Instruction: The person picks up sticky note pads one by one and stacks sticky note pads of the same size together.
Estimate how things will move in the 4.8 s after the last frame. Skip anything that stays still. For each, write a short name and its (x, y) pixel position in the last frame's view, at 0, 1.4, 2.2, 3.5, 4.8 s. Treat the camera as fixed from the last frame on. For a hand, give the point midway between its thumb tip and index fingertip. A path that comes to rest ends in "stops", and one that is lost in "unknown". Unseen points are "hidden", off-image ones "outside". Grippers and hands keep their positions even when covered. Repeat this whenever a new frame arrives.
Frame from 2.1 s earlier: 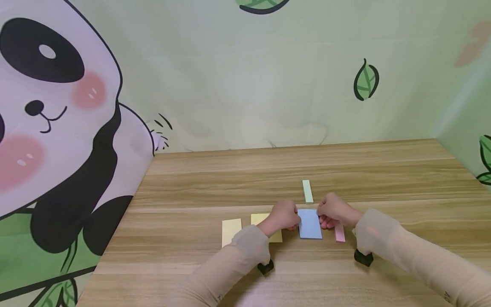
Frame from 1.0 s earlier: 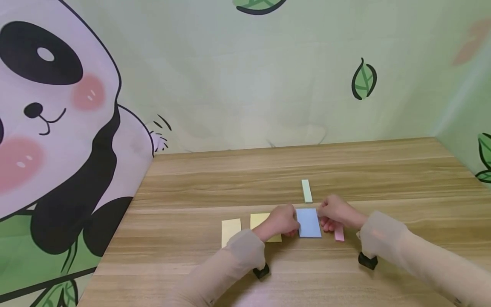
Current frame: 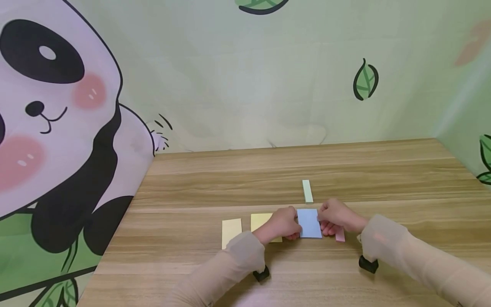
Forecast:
left hand: (291, 224) (236, 223) (224, 226) (220, 228) (222, 219)
right hand: (310, 213) (270, 221) (248, 220) (241, 225) (240, 216)

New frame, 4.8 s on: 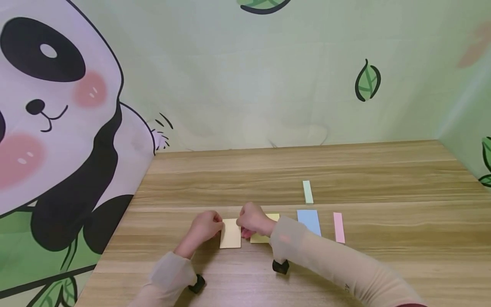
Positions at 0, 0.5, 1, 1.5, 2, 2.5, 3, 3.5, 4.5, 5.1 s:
left hand: (222, 219) (221, 220) (221, 223) (220, 227) (220, 230) (220, 234) (220, 233) (223, 221) (233, 227) (233, 225)
right hand: (240, 217) (239, 219) (238, 220) (238, 225) (237, 229) (238, 236) (237, 236) (249, 228) (277, 238) (279, 241)

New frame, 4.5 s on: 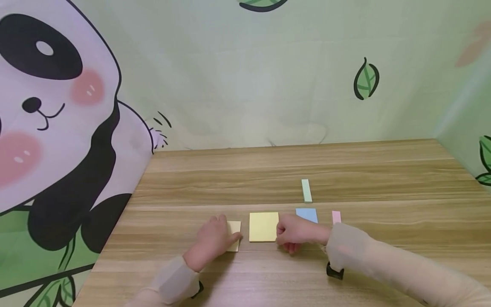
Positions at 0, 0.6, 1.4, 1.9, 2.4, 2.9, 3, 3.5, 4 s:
pale orange rectangular sticky note pad: (229, 236) (229, 235) (226, 232) (236, 225) (256, 223) (273, 224) (277, 224) (291, 223) (298, 222)
left hand: (231, 225) (232, 224) (230, 223) (238, 215) (254, 213) (272, 214) (274, 214) (287, 214) (293, 213)
right hand: (275, 236) (278, 240) (281, 240) (285, 238) (289, 238) (296, 237) (298, 237) (303, 231) (309, 222)

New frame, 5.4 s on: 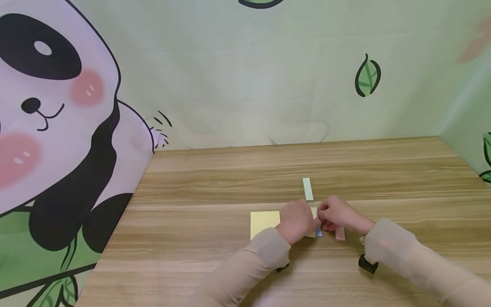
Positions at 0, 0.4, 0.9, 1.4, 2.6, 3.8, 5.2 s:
left hand: (303, 213) (294, 212) (284, 220) (288, 222) (287, 223) (288, 229) (308, 228)
right hand: (309, 212) (311, 211) (311, 215) (311, 216) (314, 216) (313, 223) (305, 202)

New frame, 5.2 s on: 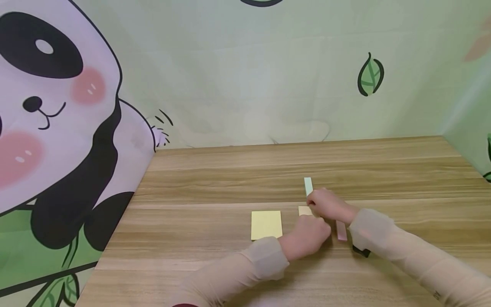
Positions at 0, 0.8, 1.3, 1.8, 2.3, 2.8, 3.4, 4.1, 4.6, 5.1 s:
left hand: (309, 228) (311, 229) (310, 228) (301, 226) (303, 227) (312, 227) (295, 230) (293, 225) (294, 224) (291, 212)
right hand: (306, 202) (298, 201) (296, 200) (302, 199) (305, 198) (307, 199) (315, 202) (312, 210) (312, 212) (313, 202)

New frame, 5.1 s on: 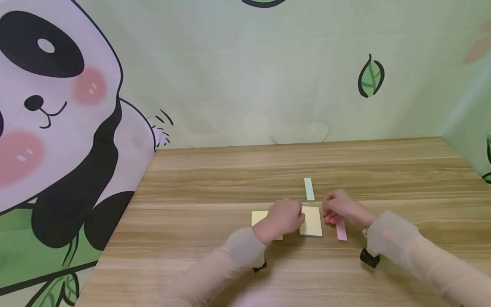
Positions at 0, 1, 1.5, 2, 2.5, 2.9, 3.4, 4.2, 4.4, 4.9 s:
left hand: (291, 212) (296, 188) (295, 189) (296, 194) (297, 194) (297, 192) (297, 189) (305, 185) (309, 189) (316, 204)
right hand: (313, 202) (313, 184) (307, 185) (305, 187) (305, 188) (307, 188) (307, 185) (314, 186) (317, 188) (324, 196)

